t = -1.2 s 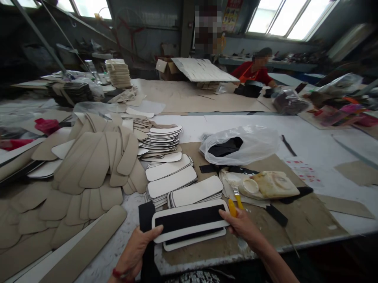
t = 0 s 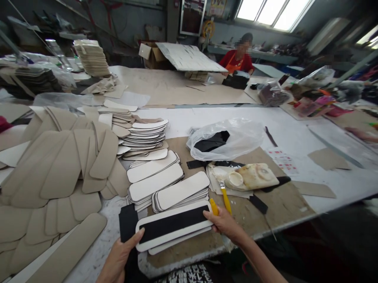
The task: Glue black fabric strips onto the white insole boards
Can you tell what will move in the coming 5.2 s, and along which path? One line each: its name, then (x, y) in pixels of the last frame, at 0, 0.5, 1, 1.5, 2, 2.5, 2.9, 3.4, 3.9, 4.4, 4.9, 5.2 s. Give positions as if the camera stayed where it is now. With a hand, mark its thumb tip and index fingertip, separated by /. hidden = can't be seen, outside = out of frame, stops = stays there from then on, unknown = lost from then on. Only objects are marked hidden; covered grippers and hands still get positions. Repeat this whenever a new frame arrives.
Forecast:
yellow-handled glue brush: (216, 212) (217, 223) (212, 224) (213, 223) (213, 223) (220, 214) (188, 190) (193, 188) (205, 188) (190, 194) (191, 187) (203, 183)
bundle of black fabric strips: (128, 225) (127, 230) (122, 238) (122, 238) (133, 233) (124, 233) (146, 194) (150, 194) (147, 197) (146, 197) (143, 195) (143, 196)
white insole board with black strip: (174, 225) (174, 232) (171, 235) (172, 235) (176, 236) (179, 232) stops
left hand: (143, 226)/(144, 219) (143, 235)/(145, 226) (140, 239)/(140, 233) (142, 240)/(141, 235) (150, 242)/(148, 239) (142, 236)/(138, 242) (160, 202)/(154, 201) (158, 203)/(153, 200) (158, 203)/(152, 200) (158, 203)/(155, 203) (157, 203)/(155, 207) (156, 205)/(155, 209)
right hand: (204, 212)/(209, 218) (203, 219)/(209, 225) (200, 221)/(206, 227) (200, 220)/(207, 226) (202, 222)/(207, 228) (211, 213)/(217, 218) (187, 181)/(183, 189) (190, 184)/(189, 187) (202, 186)/(198, 182) (189, 193)/(184, 191) (184, 187)/(182, 187) (200, 182)/(198, 182)

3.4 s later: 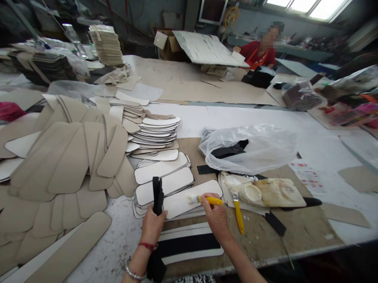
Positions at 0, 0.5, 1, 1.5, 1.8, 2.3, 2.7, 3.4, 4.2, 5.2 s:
yellow-handled glue brush: (207, 200) (220, 203) (203, 208) (204, 201) (219, 197) (235, 210) (176, 224) (231, 203) (167, 203) (212, 198)
bundle of black fabric strips: (158, 198) (154, 201) (153, 202) (150, 200) (150, 201) (129, 213) (140, 234) (139, 235) (144, 204) (146, 201)
black fabric strip: hidden hidden hidden hidden hidden hidden hidden (234, 258) hidden (186, 208)
left hand: (165, 209)/(160, 205) (165, 210)/(159, 204) (166, 210)/(162, 209) (165, 211)/(162, 214) (163, 213)/(162, 216) (146, 212)/(149, 217) (157, 248)/(162, 260) (161, 240)/(158, 246) (162, 213)/(161, 215) (163, 210)/(160, 214)
right hand: (203, 197)/(202, 198) (217, 200)/(213, 195) (201, 207)/(196, 203) (197, 199)/(194, 199) (214, 195)/(212, 194) (230, 208)/(224, 207) (157, 233)/(167, 233) (213, 207)/(216, 209) (167, 207)/(170, 204) (211, 202)/(212, 202)

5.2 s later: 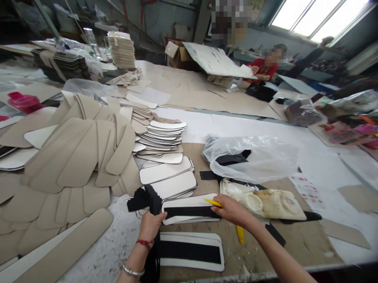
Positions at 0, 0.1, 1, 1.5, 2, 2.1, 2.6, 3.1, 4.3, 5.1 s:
yellow-handled glue brush: (215, 204) (220, 201) (217, 194) (217, 193) (225, 203) (223, 203) (237, 209) (248, 219) (271, 254) (250, 241)
bundle of black fabric strips: (150, 201) (151, 200) (155, 198) (156, 196) (155, 199) (155, 199) (145, 209) (123, 222) (122, 239) (132, 237)
white insole board: (190, 210) (190, 210) (194, 205) (193, 204) (194, 205) (193, 206) (192, 214) (193, 215) (191, 240) (186, 237)
black fabric strip: (189, 211) (190, 209) (179, 208) (180, 208) (185, 207) (185, 207) (186, 210) (191, 207) (188, 228) (183, 232)
left hand: (165, 212)/(162, 215) (167, 212)/(163, 216) (170, 210)/(166, 215) (171, 213)/(167, 213) (171, 209)/(167, 218) (171, 209)/(166, 220) (162, 217)/(159, 212) (145, 220)/(145, 214) (144, 243)/(145, 223) (155, 236)/(153, 222)
right hand: (214, 208)/(214, 207) (218, 203)/(218, 204) (213, 198)/(216, 195) (213, 198)/(217, 195) (227, 203)/(222, 198) (225, 203)/(221, 198) (226, 207)/(226, 213) (230, 215)/(234, 224) (251, 248)/(248, 256) (236, 233)/(229, 238)

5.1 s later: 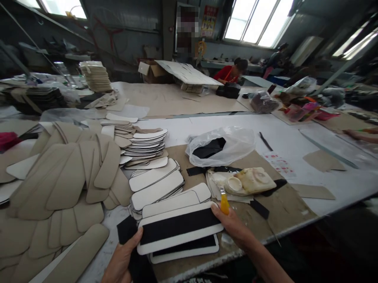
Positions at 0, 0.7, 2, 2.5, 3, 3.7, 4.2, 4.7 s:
yellow-handled glue brush: (225, 210) (227, 207) (258, 192) (246, 182) (268, 193) (193, 203) (209, 200) (193, 213)
bundle of black fabric strips: (128, 233) (132, 229) (137, 204) (143, 206) (148, 207) (146, 209) (146, 211) (124, 219)
white insole board: (180, 228) (181, 229) (188, 239) stops
black fabric strip: (180, 227) (181, 228) (188, 239) stops
white insole board: (171, 204) (171, 204) (174, 206) (179, 203) (184, 199) (178, 202) stops
left hand: (147, 226)/(146, 218) (149, 231)/(147, 223) (154, 214)/(148, 224) unknown
right hand: (214, 206)/(211, 213) (216, 201)/(209, 209) (256, 185)/(248, 190) (241, 179)/(240, 180) (257, 187)/(258, 189) (189, 201)/(189, 203) (206, 197)/(203, 194) (187, 208)/(186, 213)

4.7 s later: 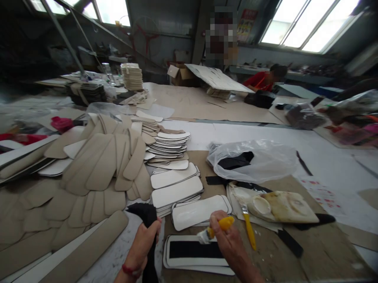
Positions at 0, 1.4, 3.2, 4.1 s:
yellow-handled glue brush: (217, 228) (210, 221) (222, 205) (224, 205)
bundle of black fabric strips: (145, 215) (155, 217) (160, 205) (160, 205)
black fabric strip: hidden (206, 234) (196, 214) (196, 214)
left hand: (161, 222)/(160, 226) (173, 221)/(172, 225) (175, 214)/(172, 220) (174, 216)/(172, 220)
right hand: (211, 221)/(209, 226) (204, 225)/(207, 233) (219, 208)/(221, 209) (221, 209)/(222, 206)

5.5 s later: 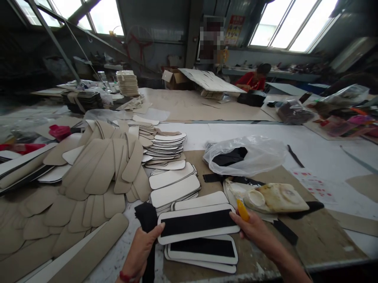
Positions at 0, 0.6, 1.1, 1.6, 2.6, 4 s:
yellow-handled glue brush: (243, 212) (253, 225) (248, 241) (242, 240) (238, 236) (227, 204)
bundle of black fabric strips: (146, 219) (148, 228) (156, 229) (158, 228) (162, 208) (166, 205)
white insole board: (198, 223) (198, 234) (201, 243) (202, 244) (202, 249) (202, 249)
black fabric strip: (198, 222) (198, 233) (201, 242) (202, 243) (202, 248) (202, 248)
left hand: (162, 221)/(162, 211) (161, 230)/(161, 223) (172, 241)/(171, 234) (174, 241)/(171, 242) (175, 216)/(171, 221) (177, 213)/(175, 220)
right hand: (229, 213)/(233, 221) (236, 225)/(239, 231) (233, 236)/(237, 244) (231, 239)/(235, 247) (233, 235)/(234, 240) (223, 201)/(221, 200)

